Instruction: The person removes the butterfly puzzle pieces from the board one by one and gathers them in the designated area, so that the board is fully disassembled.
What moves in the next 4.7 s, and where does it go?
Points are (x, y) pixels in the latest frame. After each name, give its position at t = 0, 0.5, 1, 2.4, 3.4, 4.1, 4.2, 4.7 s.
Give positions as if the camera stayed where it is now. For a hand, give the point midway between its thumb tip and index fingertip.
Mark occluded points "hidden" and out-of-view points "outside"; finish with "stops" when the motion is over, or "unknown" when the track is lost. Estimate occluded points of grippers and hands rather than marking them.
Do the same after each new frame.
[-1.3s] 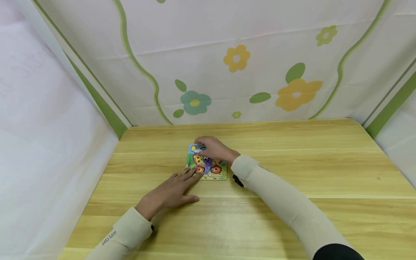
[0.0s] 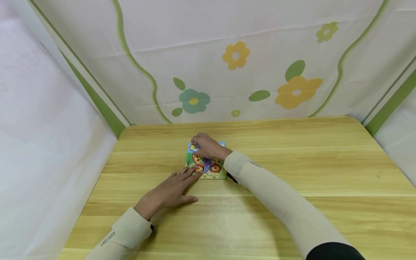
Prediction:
sun puzzle piece: (195, 149) (195, 149) (195, 149) (195, 148) (196, 148) (197, 147) (198, 146) (205, 142)
right hand: (191, 150) (192, 150) (191, 151) (193, 149) (193, 150) (195, 148) (195, 148) (204, 143)

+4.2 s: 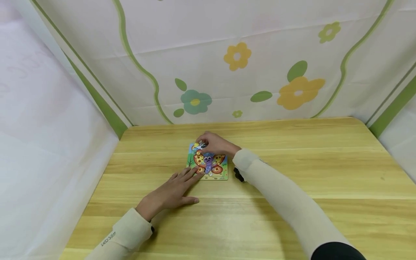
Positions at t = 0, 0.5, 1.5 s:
sun puzzle piece: (199, 147) (206, 142) (236, 135)
right hand: (197, 148) (205, 143) (237, 135)

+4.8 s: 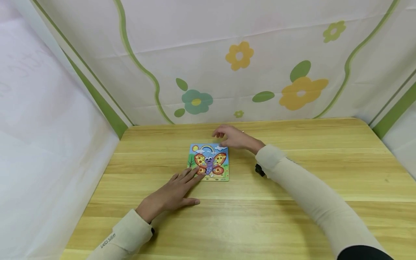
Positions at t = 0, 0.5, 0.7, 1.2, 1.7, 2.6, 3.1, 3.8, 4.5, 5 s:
right hand: (216, 141) (208, 149) (207, 151) (205, 153) stops

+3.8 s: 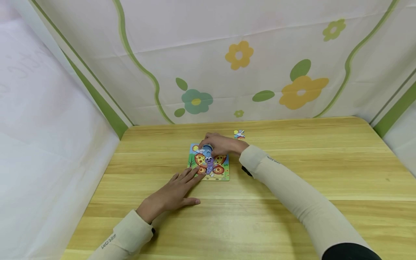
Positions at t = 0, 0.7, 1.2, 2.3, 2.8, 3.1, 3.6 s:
rainbow puzzle piece: (207, 149) (207, 149) (207, 149) (208, 147) (214, 144) (222, 139) (235, 135)
right hand: (204, 153) (204, 153) (204, 154) (205, 150) (212, 145) (219, 141) (234, 137)

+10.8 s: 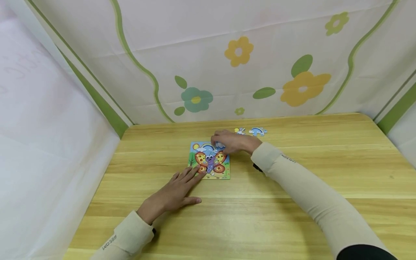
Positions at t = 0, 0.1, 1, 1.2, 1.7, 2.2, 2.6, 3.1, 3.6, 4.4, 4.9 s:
cloud puzzle piece: (220, 147) (220, 147) (220, 147) (220, 147) (220, 148) (222, 148) (232, 146) (249, 145) (263, 140) (277, 134) (279, 133)
right hand: (217, 152) (218, 152) (217, 152) (217, 152) (218, 153) (220, 150) (230, 146) (247, 144) (261, 139) (278, 132) (280, 132)

